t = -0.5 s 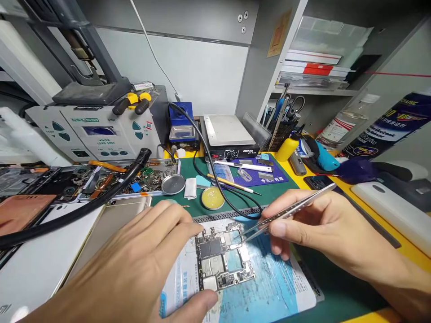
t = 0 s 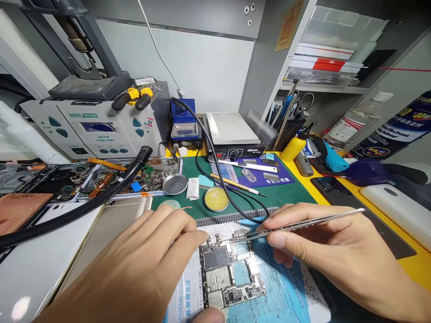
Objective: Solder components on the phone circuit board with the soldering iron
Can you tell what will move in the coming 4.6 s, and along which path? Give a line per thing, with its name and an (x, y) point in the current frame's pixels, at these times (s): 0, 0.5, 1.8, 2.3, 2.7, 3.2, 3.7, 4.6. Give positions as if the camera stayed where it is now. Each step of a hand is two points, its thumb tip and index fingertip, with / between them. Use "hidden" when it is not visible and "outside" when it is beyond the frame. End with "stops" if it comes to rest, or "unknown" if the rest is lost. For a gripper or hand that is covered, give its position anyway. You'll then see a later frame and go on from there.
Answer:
left hand: (189, 280)/(206, 246) (220, 277)/(219, 235) (189, 282)/(203, 253) (189, 282)/(203, 254) (190, 279)/(204, 248) (192, 283)/(205, 252) (200, 278)/(202, 256) (200, 280)/(202, 256)
right hand: (253, 254)/(265, 235) (246, 237)/(259, 235) (247, 245)/(261, 236) (252, 254)/(263, 239) (249, 246)/(261, 233) (249, 256)/(261, 238) (244, 247)/(257, 238) (240, 247)/(259, 240)

